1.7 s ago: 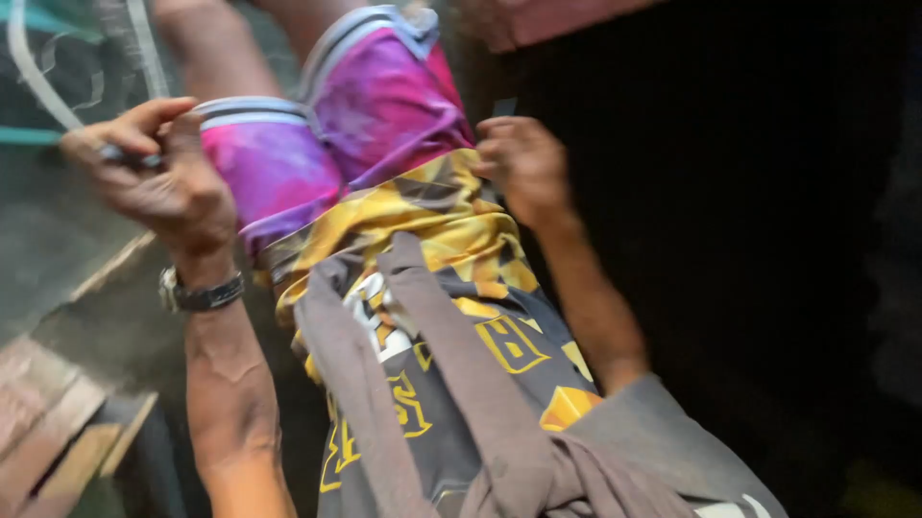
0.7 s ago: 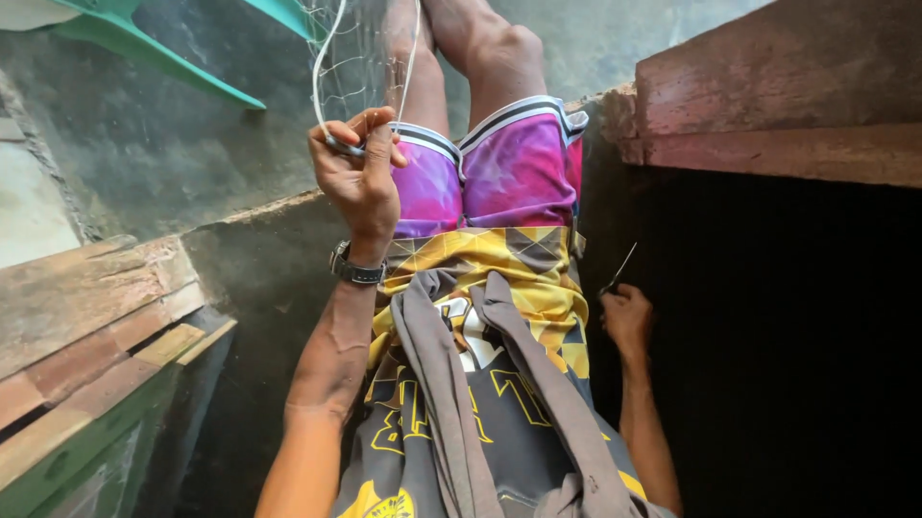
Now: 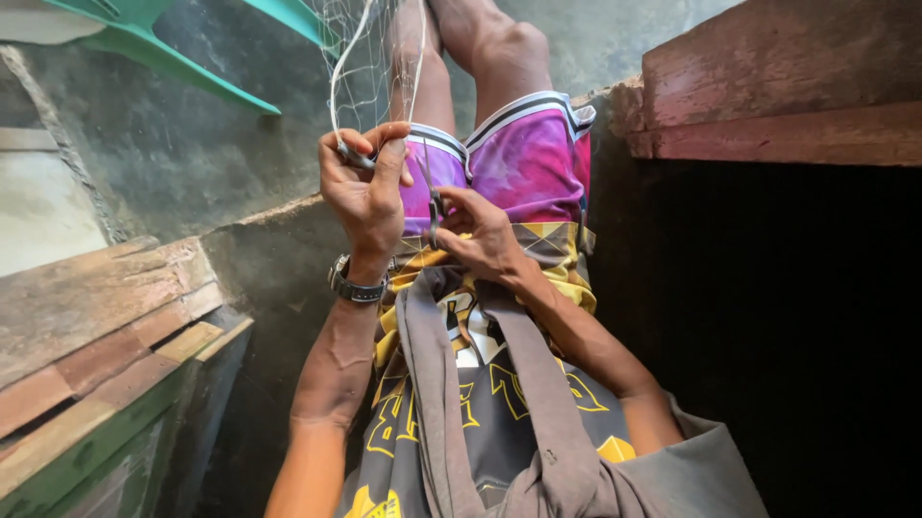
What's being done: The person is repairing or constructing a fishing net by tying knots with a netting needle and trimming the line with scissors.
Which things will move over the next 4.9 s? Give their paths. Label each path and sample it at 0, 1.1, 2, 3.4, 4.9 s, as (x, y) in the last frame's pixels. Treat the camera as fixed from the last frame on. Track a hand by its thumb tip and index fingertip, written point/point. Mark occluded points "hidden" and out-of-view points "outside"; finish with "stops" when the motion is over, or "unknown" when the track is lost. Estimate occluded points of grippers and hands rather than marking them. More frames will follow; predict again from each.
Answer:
fishing net with white rope: (372, 69) (359, 79) (271, 12) (328, 20) (318, 42)
black-handled scissors: (432, 199) (408, 154) (556, 211) (407, 104) (423, 101)
left hand: (399, 136)/(368, 150) (386, 143)/(354, 157) (230, 76)/(249, 78) (307, 100)/(312, 92) (346, 109)/(311, 102)
right hand: (431, 231)/(437, 187) (417, 181)/(415, 142) (549, 245)/(554, 213) (430, 128)/(421, 82) (440, 112)/(428, 87)

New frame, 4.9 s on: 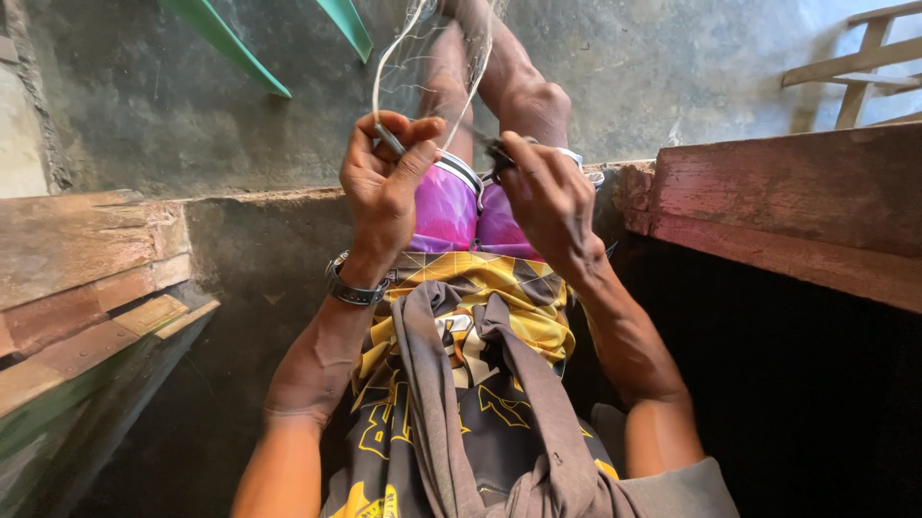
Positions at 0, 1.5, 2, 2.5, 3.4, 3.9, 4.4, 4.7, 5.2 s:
fishing net with white rope: (429, 75) (395, 55) (394, 53) (382, 26) outside (371, 12) (480, 52) (479, 49) (476, 30)
black-handled scissors: (493, 147) (434, 125) (437, 126) (571, 245) hidden hidden hidden hidden hidden
left hand: (434, 139)/(402, 123) (390, 134)/(360, 117) (394, 132)/(361, 117) (351, 96)/(323, 88) (261, 123)/(253, 103) (115, 233)/(82, 205) (310, 63)/(293, 51) (311, 38)/(295, 26) (311, 33)/(295, 23)
right hand: (503, 159)/(504, 138) (465, 141)/(449, 114) (475, 141)/(457, 119) (548, 254)/(575, 229) (573, 224)/(578, 210) (591, 11)/(555, 10) (655, 148)/(639, 142) (665, 140)/(656, 135) (669, 140)/(661, 137)

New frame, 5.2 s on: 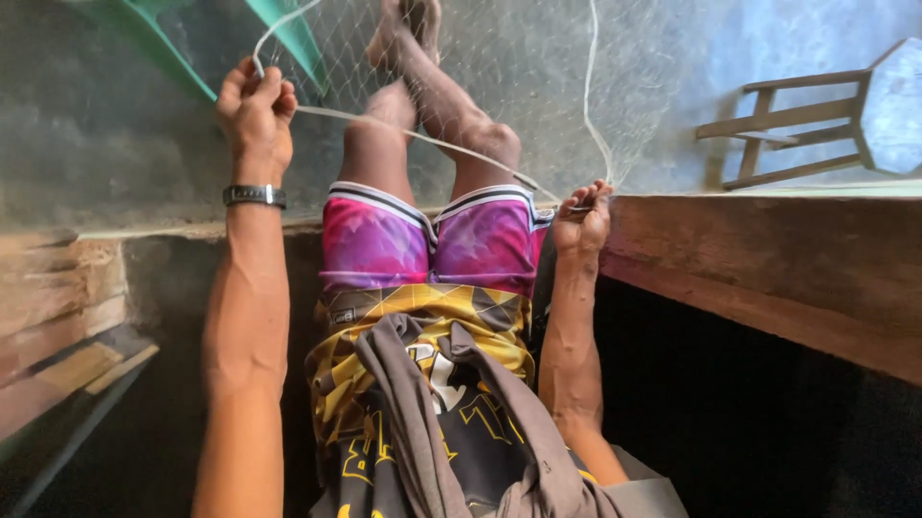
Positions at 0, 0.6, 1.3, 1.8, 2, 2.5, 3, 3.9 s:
fishing net with white rope: (439, 79) (530, 42) (467, 72) (461, 93) (471, 72) (487, 33) (514, 26) outside
left hand: (277, 69)/(260, 58) (446, 116)/(495, 133) (301, 79)/(321, 85) (305, 83)/(317, 86) (302, 77)/(315, 75) (316, 67)/(332, 79) (308, 30)/(329, 45) (352, 6)/(363, 8)
right hand: (609, 186)/(602, 183) (504, 164)/(496, 157) (579, 150)/(569, 143) (568, 171)/(558, 165) (572, 173)/(565, 172) (570, 142)/(562, 146) (565, 142)/(562, 160) (559, 172)/(562, 191)

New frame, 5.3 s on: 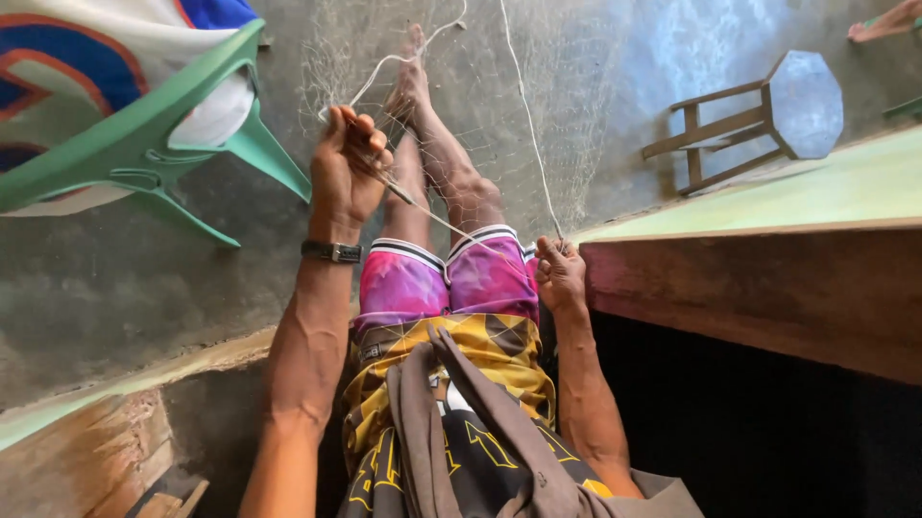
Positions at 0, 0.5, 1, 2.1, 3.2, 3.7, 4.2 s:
fishing net with white rope: (447, 122) (501, 114) (487, 104) (454, 103) hidden hidden hidden
left hand: (330, 109)/(350, 114) (398, 76)/(440, 80) (437, 93)/(442, 89) (466, 101)/(429, 134) unknown
right hand: (541, 235)/(550, 248) (548, 236)/(560, 240) (544, 239)/(554, 239) (551, 230)/(559, 226) (542, 323)/(547, 319) (567, 358)/(577, 354) (566, 383)/(575, 369)

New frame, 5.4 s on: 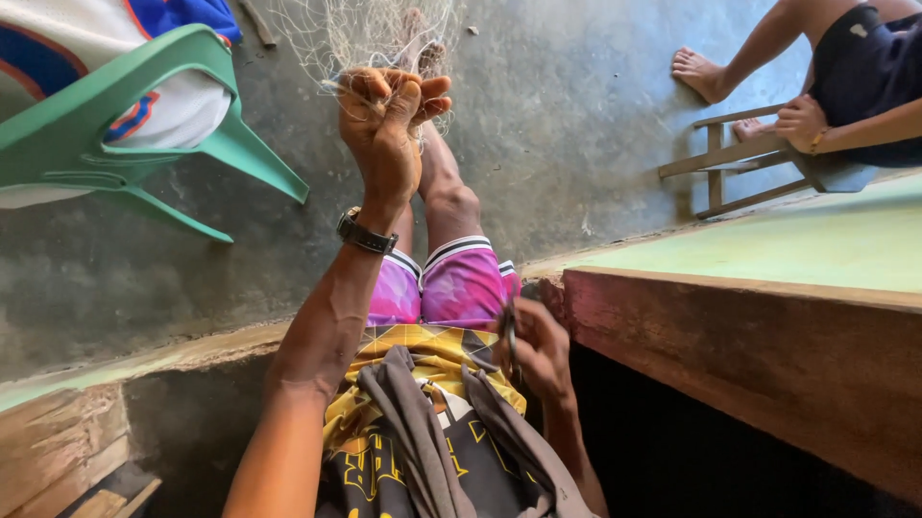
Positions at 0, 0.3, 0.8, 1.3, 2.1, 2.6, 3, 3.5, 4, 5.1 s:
fishing net with white rope: (372, 50) (362, 34) (370, 39) (387, 53) (380, 38) (431, 45) (436, 108) (410, 103) (392, 81) (382, 78)
black-handled scissors: (510, 328) (456, 193) (447, 174) (445, 153) (481, 187) (575, 129) (560, 223) (533, 234) (507, 234) (480, 217)
left hand: (411, 87)/(385, 96) (400, 90)/(377, 100) (403, 92)/(380, 101) (409, 96)/(388, 107) (398, 88)/(374, 94) (362, 106)/(367, 87) (368, 148)/(376, 145) (385, 132)/(399, 118) (369, 119)/(376, 114) (370, 135)/(346, 117)
right hand: (501, 341)/(504, 309) (460, 224)/(451, 189) (453, 202)/(445, 171) (453, 188)/(443, 157) (484, 199)/(471, 161) (589, 153)/(553, 118) (574, 239)/(543, 211) (541, 249)/(518, 226) (503, 253)/(492, 229) (488, 233)/(468, 212)

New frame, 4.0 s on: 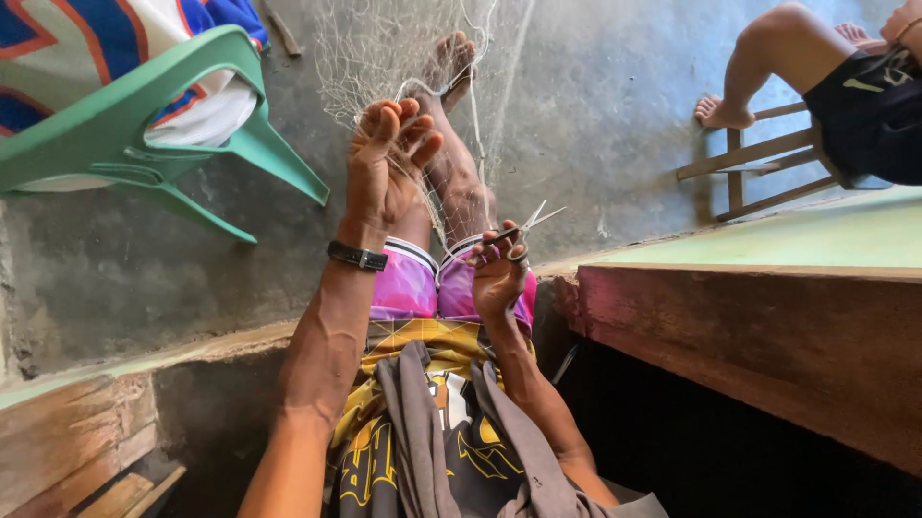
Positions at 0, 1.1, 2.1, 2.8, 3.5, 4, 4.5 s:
black-handled scissors: (521, 230) (495, 214) (466, 185) (459, 147) (450, 147) (448, 144) (445, 140)
left hand: (388, 114)/(396, 109) (389, 129)/(367, 112) (444, 149)/(426, 124) (448, 139)/(428, 126) (434, 139)/(415, 116) stops
right hand: (517, 248)/(507, 225) (503, 229)/(483, 209) (457, 215)/(484, 162) (460, 187)/(476, 135) (449, 192)/(467, 140) (446, 184)/(464, 135) (440, 179)/(461, 130)

